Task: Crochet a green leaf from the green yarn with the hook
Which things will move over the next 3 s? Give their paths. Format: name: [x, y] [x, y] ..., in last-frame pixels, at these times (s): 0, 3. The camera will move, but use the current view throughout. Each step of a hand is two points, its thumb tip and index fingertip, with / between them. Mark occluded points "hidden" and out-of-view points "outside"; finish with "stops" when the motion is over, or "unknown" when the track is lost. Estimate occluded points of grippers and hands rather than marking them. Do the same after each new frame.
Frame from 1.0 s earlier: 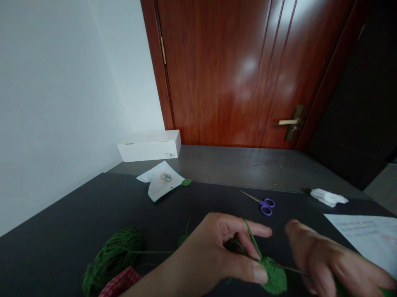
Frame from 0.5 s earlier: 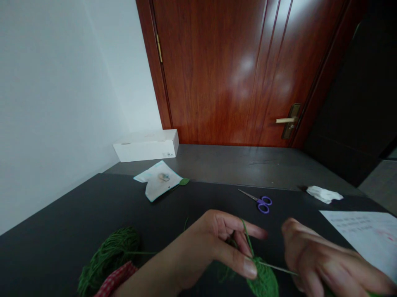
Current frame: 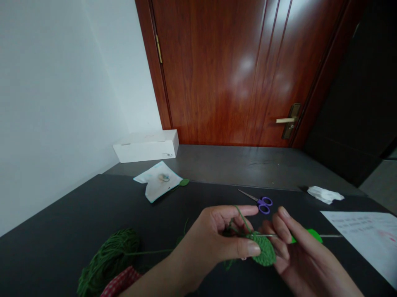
green-handled crochet hook: [298, 237] [283, 268]
green crocheted leaf in progress: [263, 250] [274, 279]
left hand: [268, 253]/[263, 230] [284, 296]/[268, 229]
right hand: [283, 212]/[285, 242] outside

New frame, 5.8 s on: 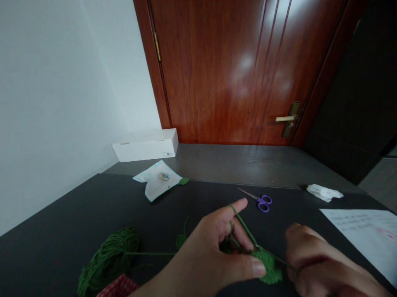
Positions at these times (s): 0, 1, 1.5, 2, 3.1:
green-handled crochet hook: [288, 266] hidden hidden [327, 264] [296, 245]
green crocheted leaf in progress: [269, 266] [256, 247] [267, 274] [272, 285] [260, 271]
left hand: [275, 276]/[261, 227] [260, 262]/[251, 212] [278, 294]/[265, 235] outside/[275, 247] [272, 278]/[262, 226]

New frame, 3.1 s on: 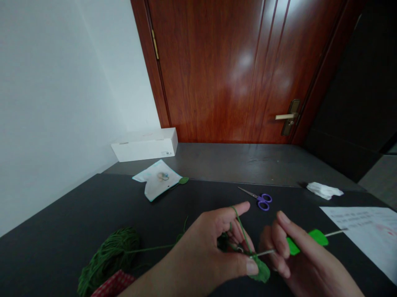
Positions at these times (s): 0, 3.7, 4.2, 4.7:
green-handled crochet hook: [297, 244] hidden hidden [355, 288]

